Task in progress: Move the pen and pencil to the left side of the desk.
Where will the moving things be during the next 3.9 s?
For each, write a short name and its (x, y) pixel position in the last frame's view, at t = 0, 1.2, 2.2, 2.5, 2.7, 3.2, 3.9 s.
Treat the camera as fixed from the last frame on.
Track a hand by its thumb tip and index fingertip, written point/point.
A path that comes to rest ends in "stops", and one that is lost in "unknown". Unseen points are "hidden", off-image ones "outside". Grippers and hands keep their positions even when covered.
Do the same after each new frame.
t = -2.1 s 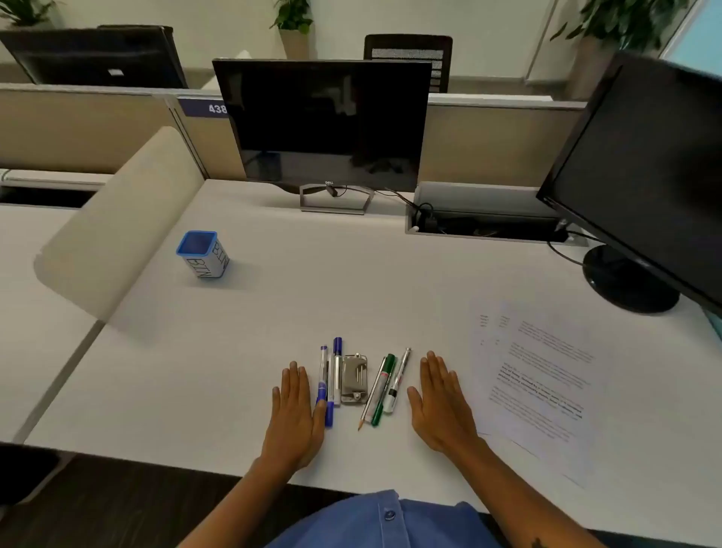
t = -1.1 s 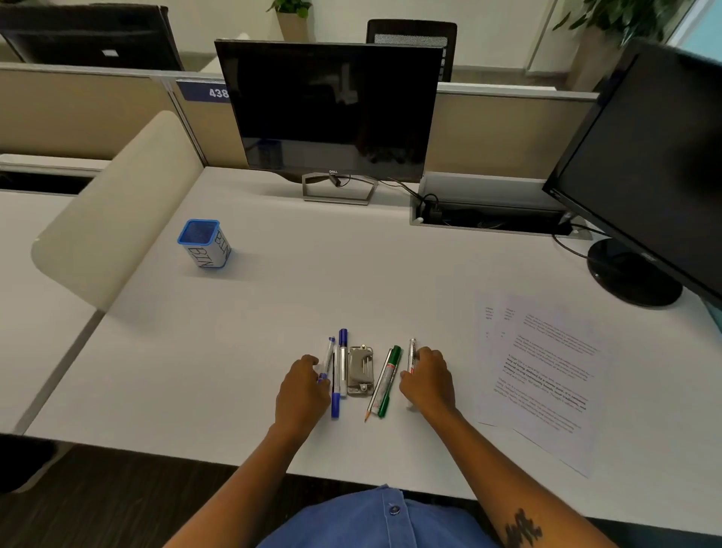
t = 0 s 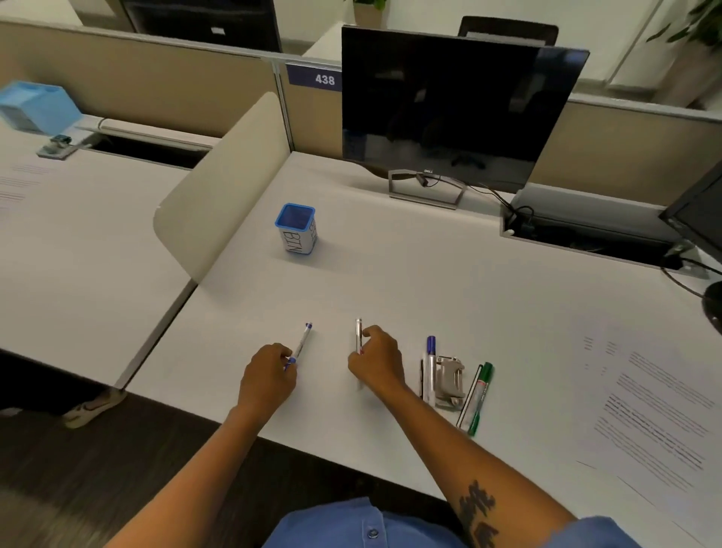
clear pen with blue cap: (297, 350) (209, 338) (200, 343) stops
white pen with black band: (359, 348) (217, 339) (210, 345) stops
blue-capped marker with black label: (423, 381) (423, 381) (423, 381) (423, 381) (423, 381) (421, 394) (408, 402)
green-capped white marker: (476, 395) (476, 395) (476, 395) (476, 395) (476, 395) (479, 398) (494, 413)
left hand: (290, 362)/(286, 356) (204, 347)/(202, 344) (336, 340)/(329, 331) (410, 364)/(398, 354) (428, 377)/(417, 364) (424, 384)/(418, 370) (410, 393)/(406, 385)
right hand: (353, 357)/(359, 339) (204, 343)/(228, 321) (370, 332)/(375, 318) (465, 351)/(470, 341) (486, 371)/(497, 360) (487, 384)/(496, 361) (486, 390)/(498, 374)

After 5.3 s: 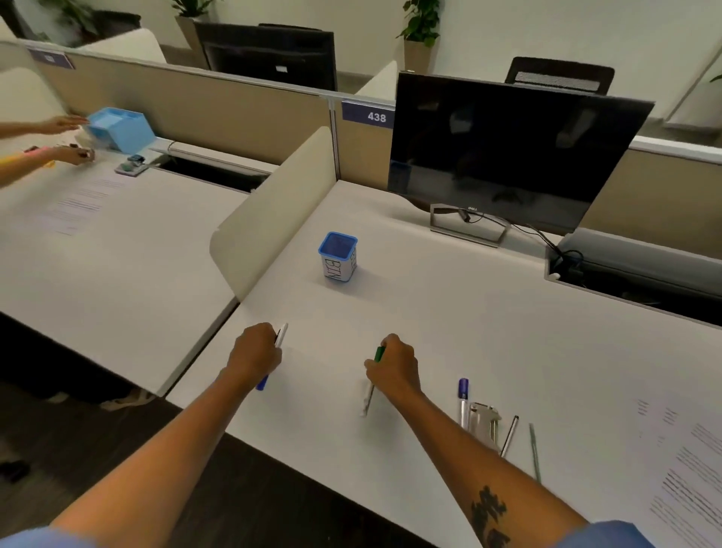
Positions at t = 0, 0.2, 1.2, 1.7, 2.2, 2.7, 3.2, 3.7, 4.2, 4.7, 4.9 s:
blue-capped marker with black label: (273, 356) (234, 346) (233, 357) stops
green-capped white marker: (372, 380) (315, 377) (253, 364) stops
blue-capped white marker: (463, 409) (463, 409) (463, 409) (463, 409) (463, 409) (463, 409) (463, 409) (461, 418) (446, 414) (384, 369) (342, 358)
pencil and thin green pen: (521, 445) (521, 445) (521, 445) (521, 445) (521, 445) (521, 445) (519, 468) (529, 475) (533, 470) (507, 400) (463, 386)
left hand: (272, 350)/(271, 346) (229, 342)/(230, 338) (236, 344)/(234, 341) (276, 336)/(265, 322) (432, 397)/(415, 382) (469, 421)/(449, 405) (461, 423)/(447, 408) (466, 430)/(454, 412) (447, 421)/(438, 405) (381, 377)/(373, 366) (341, 364)/(333, 353)
right hand: (371, 363)/(385, 353) (312, 361)/(325, 349) (253, 347)/(274, 335) (306, 353)/(319, 338) (464, 372)/(468, 362) (512, 419)/(542, 420) (513, 436)/(524, 418) (515, 442)/(520, 432) (516, 428)/(515, 422) (492, 366)/(494, 364) (451, 352)/(456, 350)

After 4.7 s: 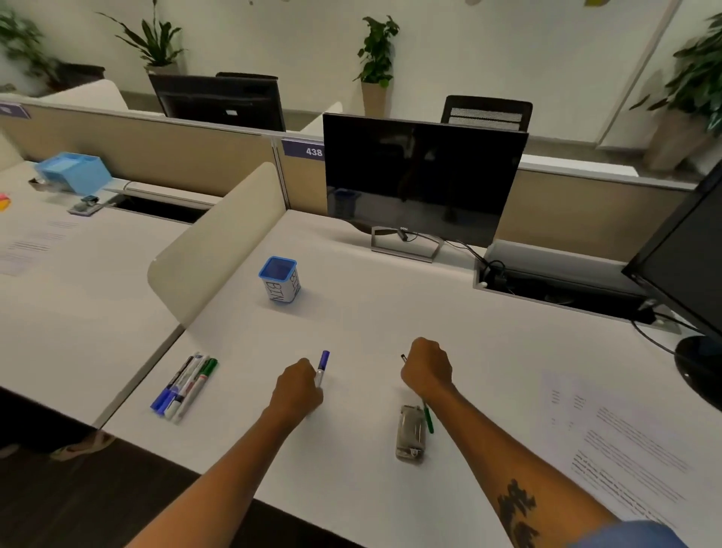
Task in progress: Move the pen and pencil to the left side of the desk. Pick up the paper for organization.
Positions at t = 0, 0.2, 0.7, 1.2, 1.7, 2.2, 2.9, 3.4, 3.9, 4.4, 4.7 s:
blue-capped white marker: (317, 380) (277, 372) (164, 368) (164, 374) (169, 374) (173, 374) (174, 372) (174, 372) (174, 372) (174, 372) hidden
pencil and thin green pen: (420, 395) (381, 386) (250, 406) (209, 396) (206, 398) (203, 397) (198, 396) (198, 396) (198, 396) (198, 396) hidden
left hand: (314, 387)/(307, 378) (275, 378)/(268, 369) (163, 374)/(162, 362) (165, 380)/(163, 369) (172, 381)/(166, 370) (175, 372)/(168, 370) (176, 374)/(170, 371) (197, 356)/(183, 351) (331, 356)/(305, 329) (486, 402)/(460, 359) (553, 437)/(525, 388)
right hand: (413, 367)/(412, 365) (377, 358)/(377, 355) (253, 388)/(259, 383) (210, 372)/(228, 361) (207, 370)/(226, 359) (211, 359)/(226, 361) (220, 369)/(226, 365) (275, 359)/(282, 347) (401, 361)/(415, 331) (557, 406)/(575, 383) (639, 448)/(668, 431)

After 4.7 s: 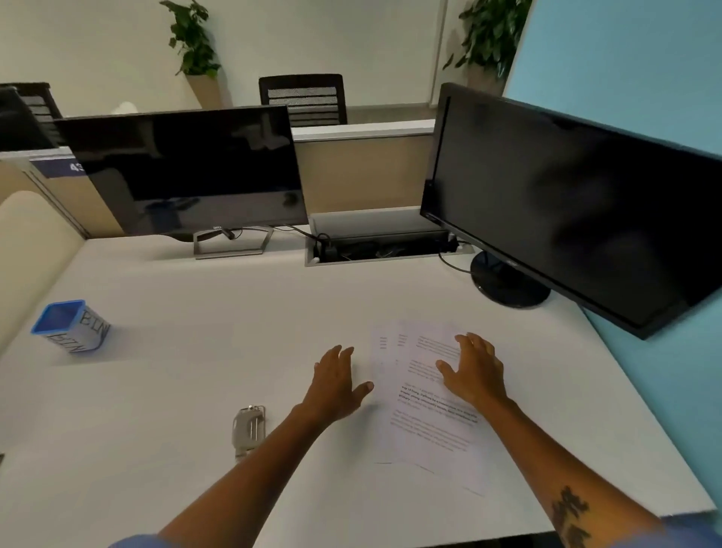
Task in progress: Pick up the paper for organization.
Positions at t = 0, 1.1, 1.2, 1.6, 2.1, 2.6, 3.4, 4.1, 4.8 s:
stack of printed paper sheets: (434, 401) (428, 395) (427, 393) (423, 395) (417, 403) (415, 377) (411, 338) (382, 314) (423, 344)
left hand: (372, 381)/(348, 346) (405, 381)/(375, 327) (404, 379)/(375, 326) (401, 359)/(347, 328) (397, 372)/(376, 348) (397, 345)/(381, 330) (381, 338)/(373, 324) (367, 345)/(352, 329) (363, 341)/(358, 325)
right hand: (439, 361)/(460, 338) (446, 375)/(478, 337) (444, 375)/(474, 336) (437, 375)/(465, 333) (421, 373)/(440, 332) (443, 356)/(450, 341) (445, 341)/(456, 325) (446, 366)/(453, 353) (488, 342)/(489, 336)

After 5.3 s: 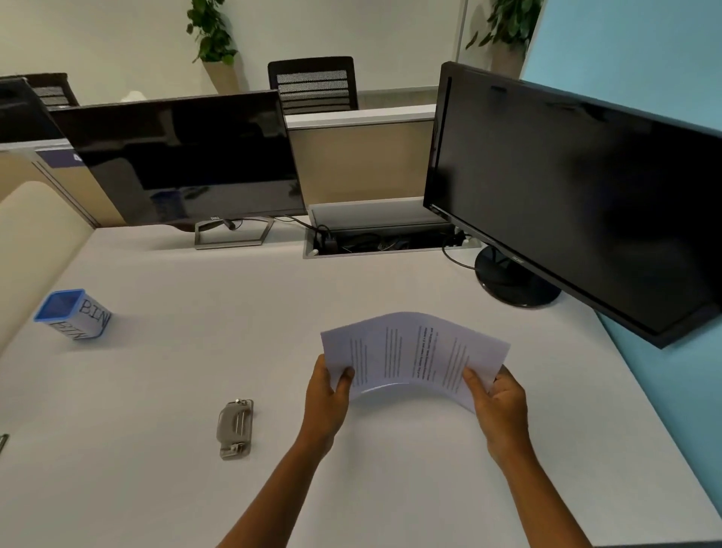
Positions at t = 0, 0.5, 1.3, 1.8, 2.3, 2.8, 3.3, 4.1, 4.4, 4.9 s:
stack of printed paper sheets: (411, 353) (403, 357) (405, 337) (409, 333) (408, 342) (404, 348) (373, 319) (400, 331) (402, 345) (404, 360)
left hand: (348, 367)/(340, 348) (334, 365)/(334, 351) (368, 385)/(353, 366) (359, 352)/(347, 341) (367, 340)/(361, 319) (358, 364)/(365, 347) (347, 359)/(349, 346) (329, 337)/(326, 324) (346, 354)/(341, 339) (345, 369)/(345, 357)
right hand: (468, 369)/(476, 357) (461, 384)/(469, 370) (436, 367)/(443, 341) (447, 347)/(443, 333) (451, 353)/(447, 334) (441, 373)/(440, 354) (438, 375)/(444, 355) (470, 342)/(473, 330) (467, 352)/(469, 340) (463, 365)/(465, 359)

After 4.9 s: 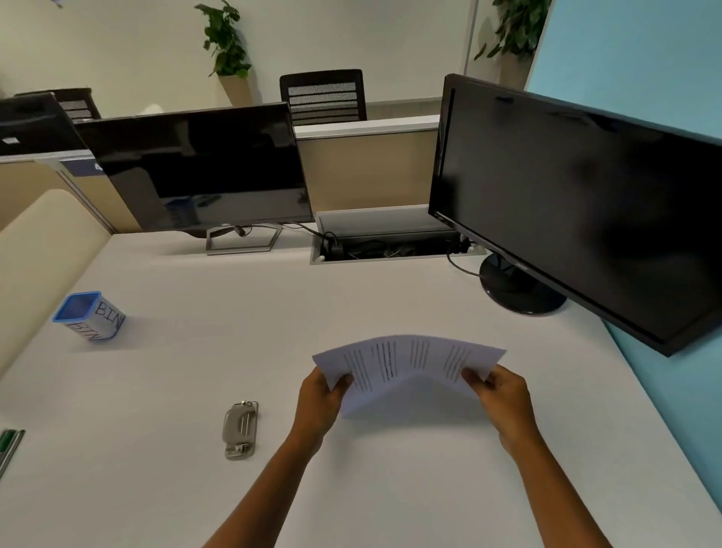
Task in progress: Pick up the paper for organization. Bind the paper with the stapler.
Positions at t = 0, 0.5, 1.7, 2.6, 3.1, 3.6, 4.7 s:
stack of printed paper sheets: (406, 364) (381, 349) (353, 394) (302, 429) (292, 430) stops
left hand: (348, 372)/(348, 360) (332, 378)/(329, 370) (247, 411)/(249, 412) (229, 419)/(232, 412) (229, 420)/(231, 413) (231, 422)/(230, 414) (238, 377)/(218, 364)
right hand: (465, 371)/(467, 365) (471, 370)/(469, 364) (385, 395)/(387, 380) (331, 414)/(332, 402) (323, 414)/(321, 403) stops

